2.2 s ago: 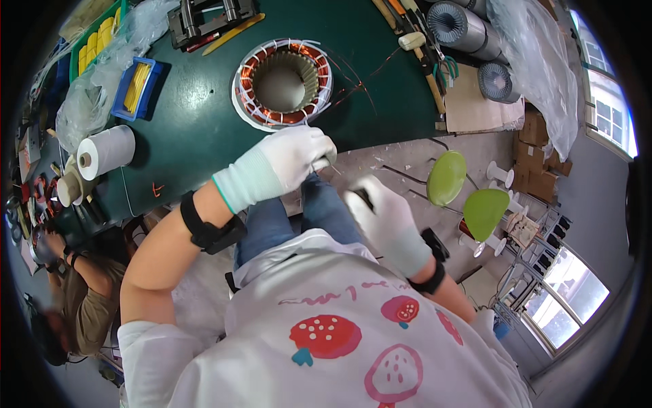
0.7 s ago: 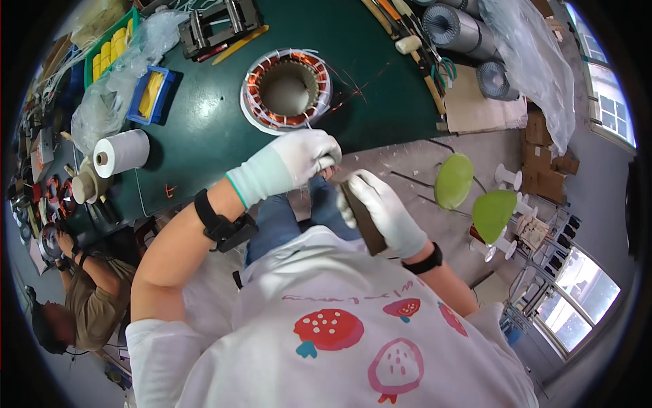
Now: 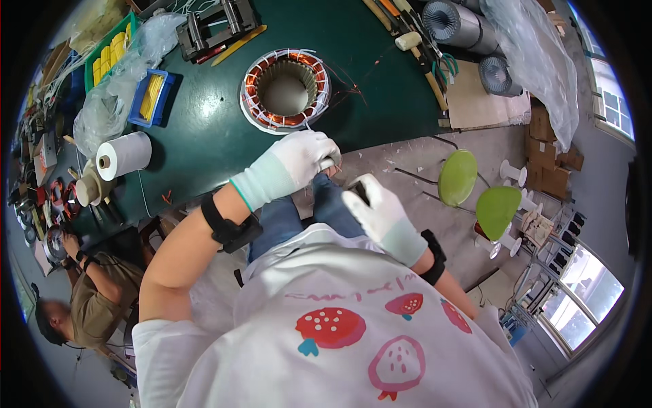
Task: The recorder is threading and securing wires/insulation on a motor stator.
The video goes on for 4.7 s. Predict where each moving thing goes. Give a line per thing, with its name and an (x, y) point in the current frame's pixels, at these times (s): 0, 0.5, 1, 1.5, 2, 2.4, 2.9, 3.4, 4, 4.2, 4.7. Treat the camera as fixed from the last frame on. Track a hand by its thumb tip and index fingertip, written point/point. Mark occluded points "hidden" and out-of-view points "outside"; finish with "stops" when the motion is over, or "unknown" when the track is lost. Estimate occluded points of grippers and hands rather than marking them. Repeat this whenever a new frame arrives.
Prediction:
folded dark sandpaper: (361, 193) (353, 211) (353, 214) (370, 226) (386, 201) (381, 198) (374, 221) (360, 216) (373, 224) (372, 222) (365, 204)
thin copper lead wire: (336, 167) (337, 166) (344, 169) (341, 175) (322, 145) (322, 145) hidden hidden hidden hidden hidden
thin copper lead wire: hidden hidden hidden hidden hidden (319, 107) (333, 168) (336, 164) stops
left hand: (329, 163)/(331, 161) (329, 160)/(331, 157) (328, 160)/(330, 158) (329, 164)/(330, 162) (308, 170)/(310, 161) (319, 121)/(321, 113) (324, 165)/(327, 159) (327, 159)/(329, 157) (329, 168)/(332, 162) stops
right hand: (340, 190)/(349, 183) (353, 168)/(337, 181) (358, 164)/(330, 180) (349, 185)/(345, 191) (373, 201)/(379, 192) (363, 203)/(370, 188) (350, 184)/(345, 192) (342, 174)/(334, 184) (353, 182)/(345, 188) (353, 181)/(348, 191) (384, 175)/(358, 171)

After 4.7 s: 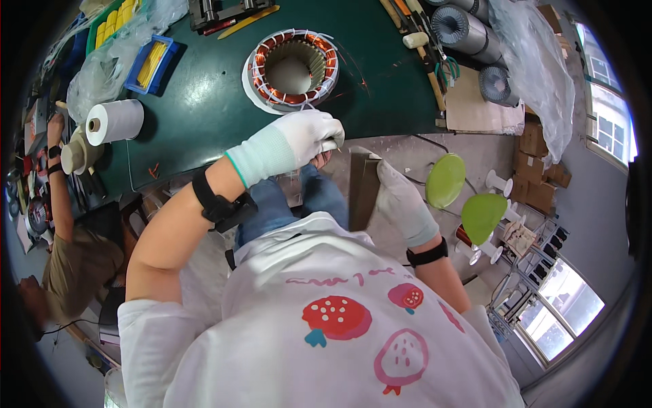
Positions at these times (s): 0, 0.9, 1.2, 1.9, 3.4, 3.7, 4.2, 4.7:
right hand: (384, 161)/(357, 155) (358, 188)/(336, 169) (349, 166)/(339, 159) (355, 150)/(340, 165) (361, 151)/(341, 173) (363, 153)/(345, 175) (355, 178)/(364, 178) (345, 153)/(347, 156)

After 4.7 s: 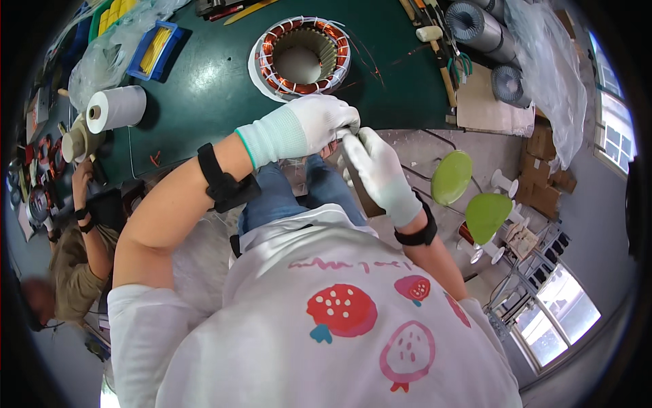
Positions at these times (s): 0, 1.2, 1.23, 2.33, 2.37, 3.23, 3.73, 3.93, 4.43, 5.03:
folded dark sandpaper: (362, 186) (363, 188) (360, 185) (383, 174) (385, 176) (388, 205) (420, 211) (434, 212) (429, 220) (432, 223)
thin copper lead wire: hidden hidden hidden hidden hidden hidden (376, 105) (410, 181) (409, 184) (417, 190)
left hand: (345, 135)/(344, 134) (349, 139)/(353, 138) (348, 139)/(352, 138) (344, 141)/(344, 137) (345, 140)/(345, 137) (344, 131)/(348, 125) (373, 109)/(374, 102) (393, 178)/(404, 169) (387, 179)/(397, 168) (405, 185)/(409, 184)
right hand: (354, 147)/(355, 150) (370, 139)/(342, 154) (369, 140)/(342, 155) (362, 167)/(369, 166) (364, 167)/(371, 168) (390, 156)/(367, 167) (441, 168)/(406, 174) (441, 189)/(419, 185) (419, 193)/(405, 199) (432, 194)/(412, 202)

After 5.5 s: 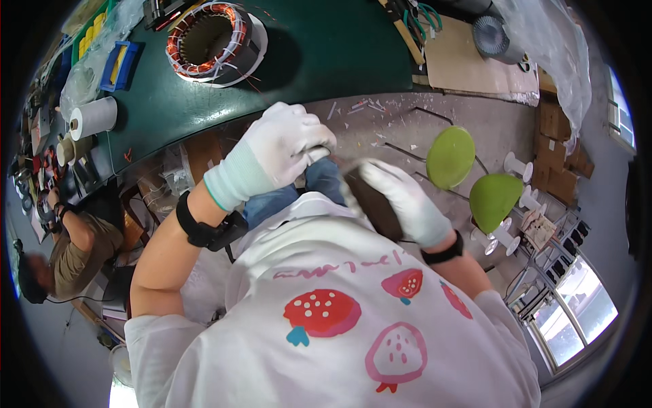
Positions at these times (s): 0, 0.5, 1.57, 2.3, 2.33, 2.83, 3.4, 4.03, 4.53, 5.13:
folded dark sandpaper: (374, 204) (367, 186) (359, 200) (366, 205) (375, 210) (354, 161) (359, 165) (359, 203) (380, 216) (380, 218)
left hand: (319, 151)/(323, 146) (322, 157)/(327, 153) (327, 153)/(331, 146) (327, 145)/(334, 141) (325, 147)/(333, 142) (333, 148)/(336, 144) (332, 150)/(337, 144) (328, 154)/(333, 148) stops
right hand: (362, 163)/(344, 177) (352, 176)/(350, 175) (356, 160)/(333, 177) (369, 152)/(338, 171) (373, 160)/(344, 181) (345, 168)/(350, 160) (353, 171)/(364, 165) (349, 166)/(350, 166) (369, 156)/(341, 179) (368, 163)/(341, 184)

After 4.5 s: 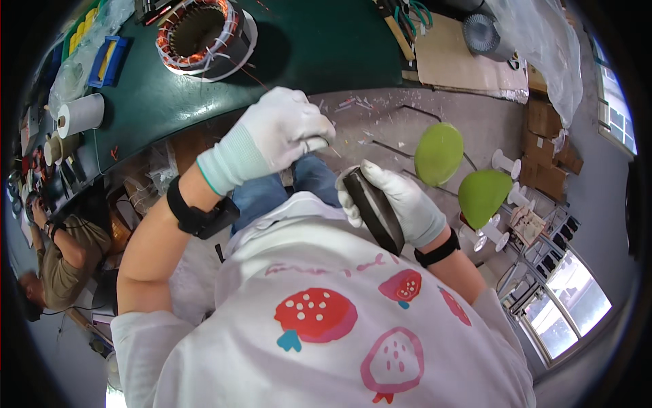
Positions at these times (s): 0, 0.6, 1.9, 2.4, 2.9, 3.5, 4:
folded dark sandpaper: (374, 210) (374, 213) (395, 165) (365, 167) (337, 165) (331, 163) (304, 150)
copper-wound motor stator: (203, 38) (203, 38) (201, 28) (195, 42) (177, 33) stops
thin copper lead wire: (334, 152) (335, 153) (271, 79) hidden hidden hidden hidden
thin copper lead wire: hidden hidden hidden hidden hidden (230, 32) (233, 96)
left hand: (320, 144)/(326, 139) (320, 149)/(325, 141) (222, 32)/(207, 34) (210, 74)/(197, 64) (218, 50)/(225, 39) (112, 26)/(124, 17) (227, 106)/(233, 93)
right hand: (362, 148)/(333, 172) (361, 156)/(333, 177) (382, 156)/(394, 141) (349, 155)/(365, 145) (316, 161)/(340, 143) (311, 157)/(337, 137) (277, 154)/(302, 130)

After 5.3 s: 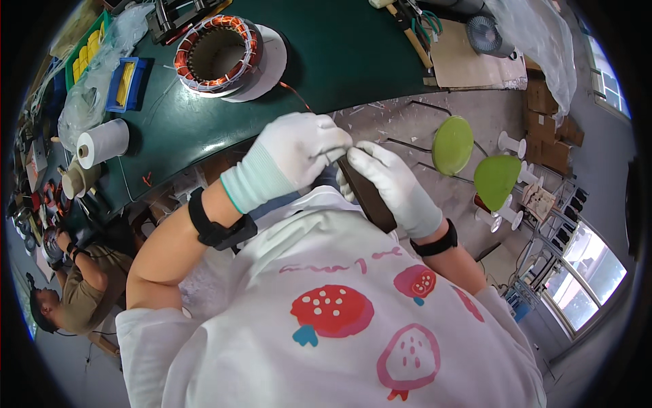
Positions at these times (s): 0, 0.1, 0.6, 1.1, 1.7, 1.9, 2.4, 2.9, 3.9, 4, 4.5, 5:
folded dark sandpaper: (367, 194) (379, 203) (379, 198) (405, 212) (405, 210) (381, 192) (398, 173) (397, 204) (401, 201) (398, 195) (388, 161) (372, 156)
thin copper lead wire: (308, 107) (301, 112) (312, 104) (311, 105) (313, 105) (318, 103) (315, 108) (314, 108) (317, 103) (320, 104) (313, 107) (322, 103)
left hand: (333, 152)/(343, 147) (331, 152)/(343, 146) (337, 148)/(351, 143) (334, 149)/(351, 146) (333, 147)/(351, 145) (340, 145)/(354, 143) (336, 147)/(348, 145) (333, 148)/(348, 144) (344, 144)/(357, 141) stops
right hand: (361, 161)/(348, 170) (365, 167)/(354, 175) (368, 167)/(359, 173) (386, 161)/(366, 186) (387, 166)/(371, 183) (368, 156)/(358, 163) (378, 175)/(383, 166) (375, 167)/(370, 177) (391, 151)/(368, 175) (389, 144)/(366, 167) (376, 166)/(379, 158) (374, 166)/(383, 158)

